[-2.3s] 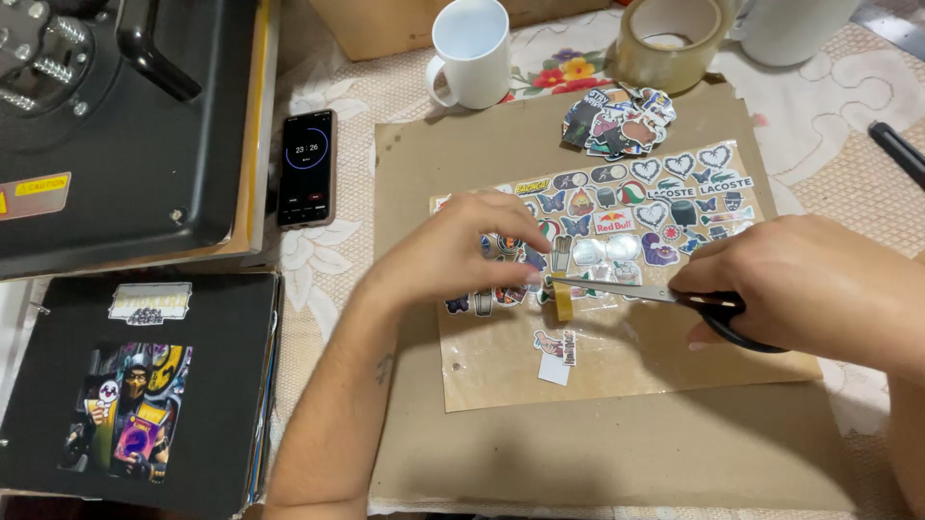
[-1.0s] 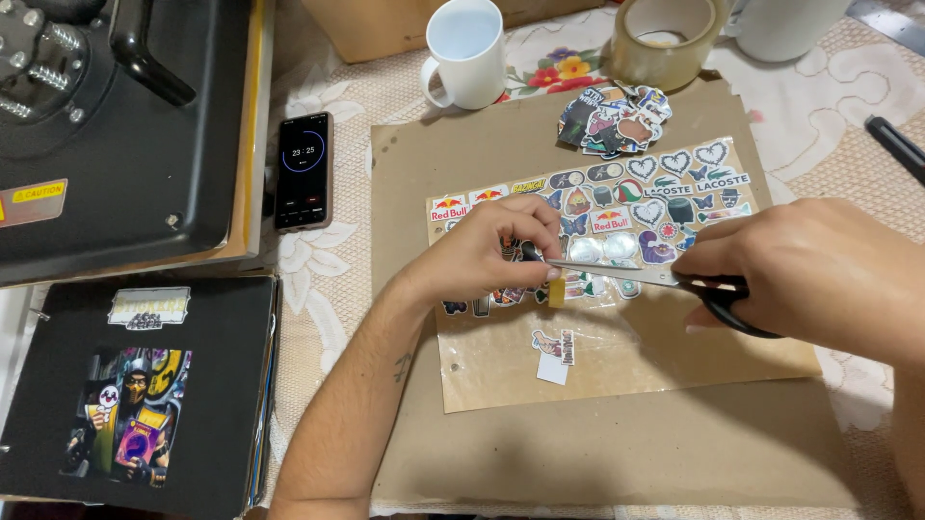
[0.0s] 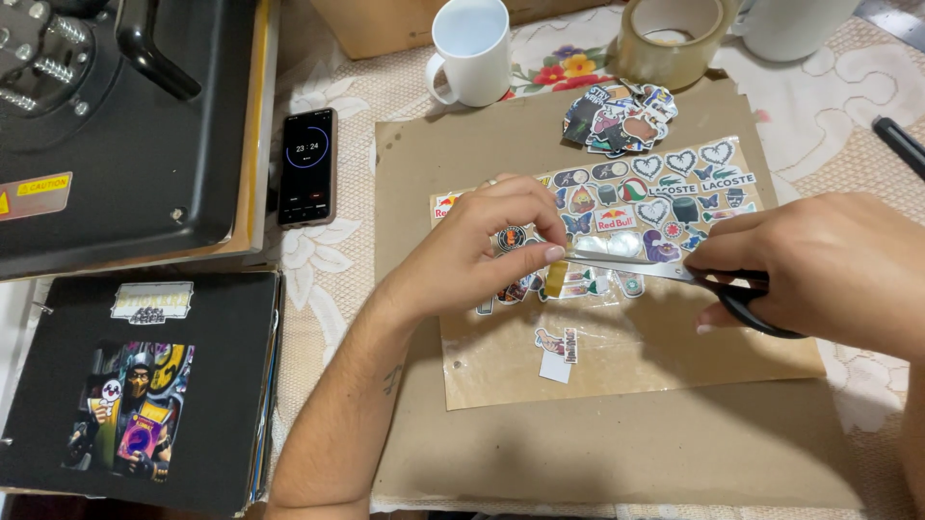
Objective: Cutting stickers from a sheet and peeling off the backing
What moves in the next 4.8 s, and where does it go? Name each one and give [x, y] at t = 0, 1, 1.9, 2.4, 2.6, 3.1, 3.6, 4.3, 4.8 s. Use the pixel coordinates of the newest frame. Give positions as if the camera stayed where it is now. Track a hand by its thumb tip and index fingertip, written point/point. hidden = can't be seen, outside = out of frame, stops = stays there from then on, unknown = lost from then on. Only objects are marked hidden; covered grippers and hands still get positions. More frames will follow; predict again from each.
black-handled scissors: [687, 273] [687, 269] [712, 228] [628, 241] [630, 234] [612, 236] [618, 240] [656, 263] [658, 272]
small yellow tape roll: [556, 279] [559, 263] [559, 247] [574, 271] [578, 276] [580, 263] [540, 279] [509, 268] [531, 274]
left hand: [564, 247]/[558, 251] [549, 250]/[571, 205] [554, 233]/[541, 147] [581, 245]/[566, 166] [577, 246]/[575, 179] [561, 252]/[524, 196] [538, 235]/[513, 161] [505, 216]/[484, 140] [534, 226]/[525, 148]
right hand: [697, 317]/[710, 279] [696, 313]/[718, 274] [694, 266]/[727, 240] [590, 267]/[598, 249] [596, 266]/[613, 262] [578, 269]/[601, 265] [584, 283]/[607, 270] [670, 313]/[668, 267] [665, 322]/[675, 276]

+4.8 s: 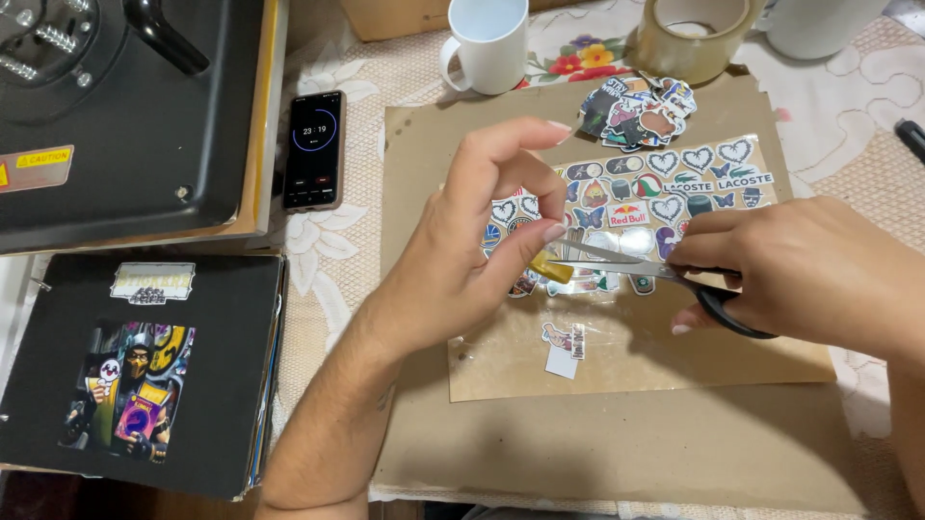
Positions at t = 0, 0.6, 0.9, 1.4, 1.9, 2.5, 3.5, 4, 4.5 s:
black-handled scissors: [671, 272] [674, 270] [677, 269] [719, 269] [686, 289] [676, 283] [692, 285] stops
small yellow tape roll: [551, 269] [548, 270] [547, 267] [552, 264] [551, 286] [552, 281] [568, 279] stops
left hand: [555, 220]/[553, 138] [551, 220]/[561, 138] [549, 222]/[559, 136] [555, 223]/[566, 142] [570, 230]/[582, 152] [554, 208]/[543, 117] [482, 52]/outside [483, 47]/outside [483, 41]/outside
right hand: [676, 323]/[688, 277] [685, 317]/[715, 283] [685, 316]/[711, 282] [723, 318]/[737, 279] [689, 331]/[715, 298] [687, 325]/[721, 292] [706, 331]/[735, 312] [704, 327]/[739, 304] [712, 323]/[733, 317]

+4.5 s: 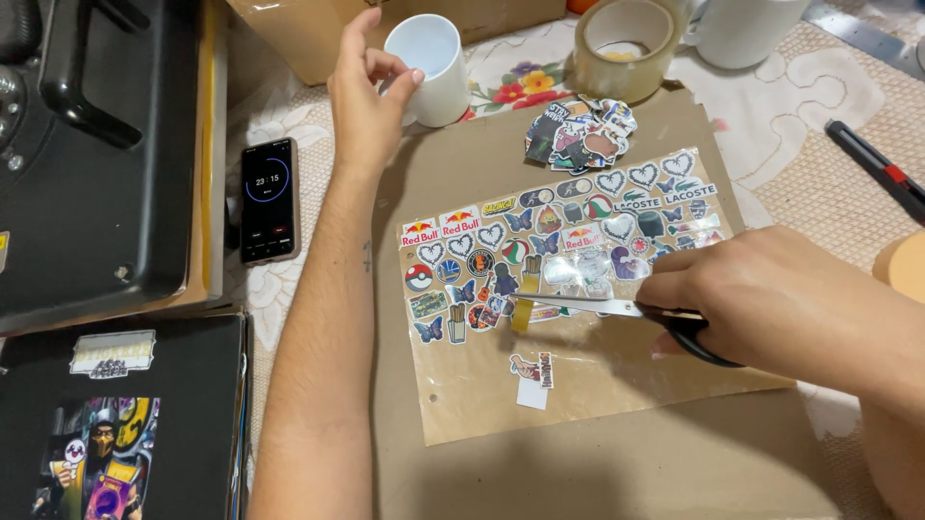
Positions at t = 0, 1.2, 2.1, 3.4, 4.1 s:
black-handled scissors: [634, 309] [634, 308] [611, 324] [789, 245] [789, 245]
small yellow tape roll: [523, 308] [523, 307] [479, 357] [496, 368] [507, 356]
left hand: [418, 77]/[379, 13] [429, 190]/[363, 123] [486, 337]/[445, 265] [501, 336]/[461, 267] [508, 334]/[468, 268]
right hand: [664, 338]/[683, 331] [667, 335]/[682, 326] [634, 350]/[650, 321] [520, 340]/[515, 329] [531, 330]/[539, 319]

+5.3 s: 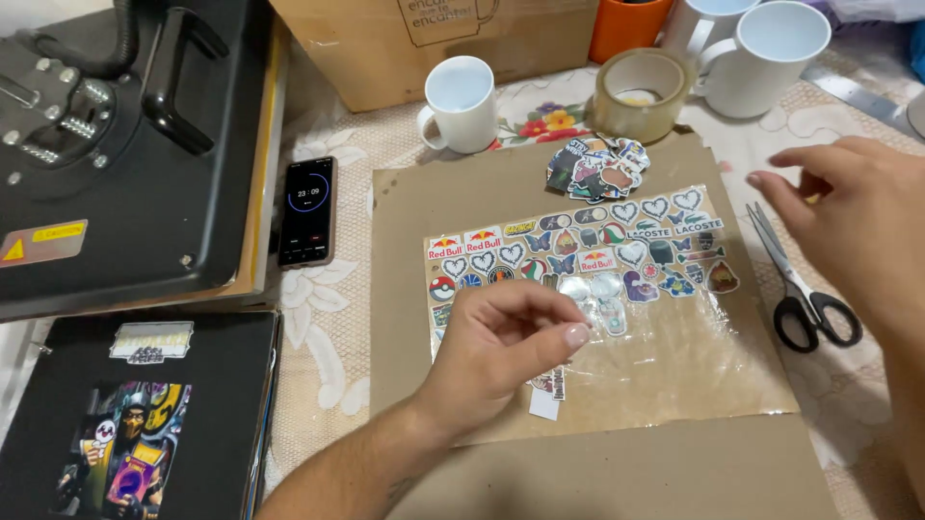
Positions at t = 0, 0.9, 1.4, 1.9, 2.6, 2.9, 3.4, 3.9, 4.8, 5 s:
piece of clear tape: [593, 329] [642, 405] [620, 347] [616, 366] [619, 357] [616, 350] [613, 342] [605, 339] [597, 343] [588, 341]
left hand: [584, 334]/[581, 326] [617, 404]/[616, 390] [572, 338]/[568, 324] [592, 383]/[616, 387] [603, 367]/[593, 365] [598, 374]/[587, 356] [596, 328]/[592, 328] [587, 342]/[583, 253] [549, 316]/[556, 235] [563, 350]/[574, 334]
right hand: [752, 171]/[772, 162] [713, 366]/[682, 391] [660, 354]/[671, 354] [632, 367]/[633, 374] [632, 360]/[628, 365] [633, 359]/[627, 356] [632, 356]/[633, 353] [624, 346]/[634, 333] [649, 368]/[636, 330] [614, 346]/[611, 324]

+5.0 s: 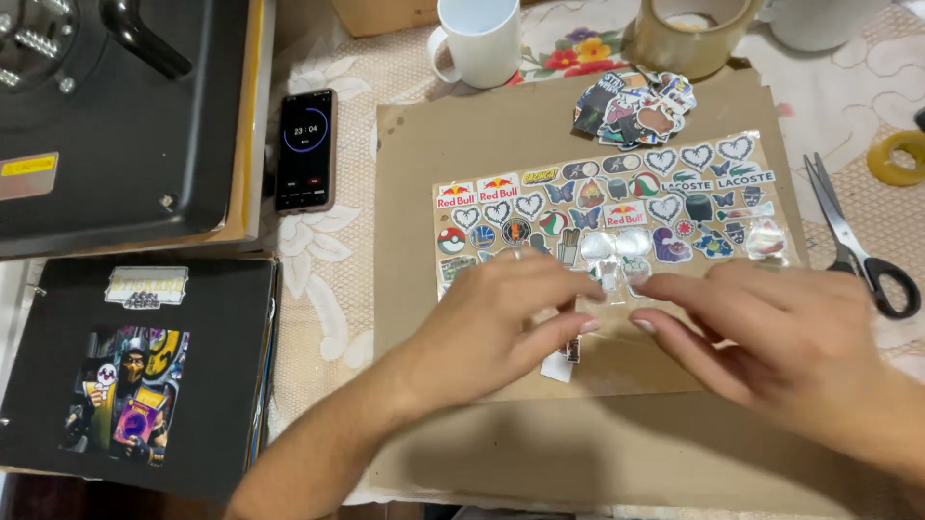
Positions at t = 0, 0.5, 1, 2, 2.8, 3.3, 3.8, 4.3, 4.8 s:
small cartoon sticker: hidden [561, 341] [580, 348] [580, 342] [578, 359] [583, 361] [585, 364] [597, 395] [654, 306]
narrow white paper strip: hidden hidden hidden [596, 355] [604, 318] stops
piece of clear tape: [617, 308] [563, 345] hidden hidden hidden hidden hidden hidden hidden
left hand: [589, 317]/[601, 300] [551, 350]/[557, 330] [554, 345]/[563, 343] [568, 348]/[575, 329] [565, 350]/[578, 343] [570, 356]/[579, 351] [579, 362]/[585, 354] [585, 387]/[598, 359] [585, 373]/[586, 365]
right hand: [647, 314]/[645, 290] [581, 397]/[568, 371] [601, 370]/[584, 346] [602, 348]/[604, 285] [611, 370]/[602, 363] [619, 366]/[606, 360] [621, 376]/[606, 359] [624, 392]/[622, 372] [669, 288]/[672, 300]

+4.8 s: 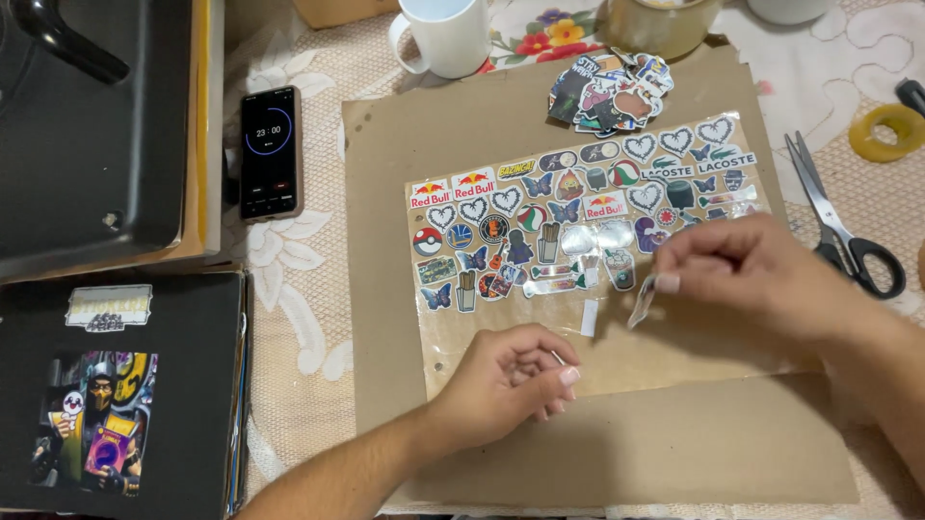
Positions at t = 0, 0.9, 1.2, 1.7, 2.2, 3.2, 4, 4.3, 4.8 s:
small cartoon sticker: [642, 302] [647, 279] stops
left hand: [574, 376]/[575, 366] [574, 384]/[578, 389] [574, 385]/[578, 390] [574, 384]/[578, 389] [574, 385]/[578, 390] outside/[427, 9] [418, 21]/[421, 26] [413, 31]/[415, 30] [403, 44]/[411, 46]
right hand: [656, 282]/[660, 294] [653, 258]/[673, 276] [653, 258]/[664, 277] [645, 263]/[670, 262] [639, 275]/[689, 263] [640, 264]/[672, 269] [668, 260]/[690, 239] [612, 185]/[607, 127] [469, 36]/outside

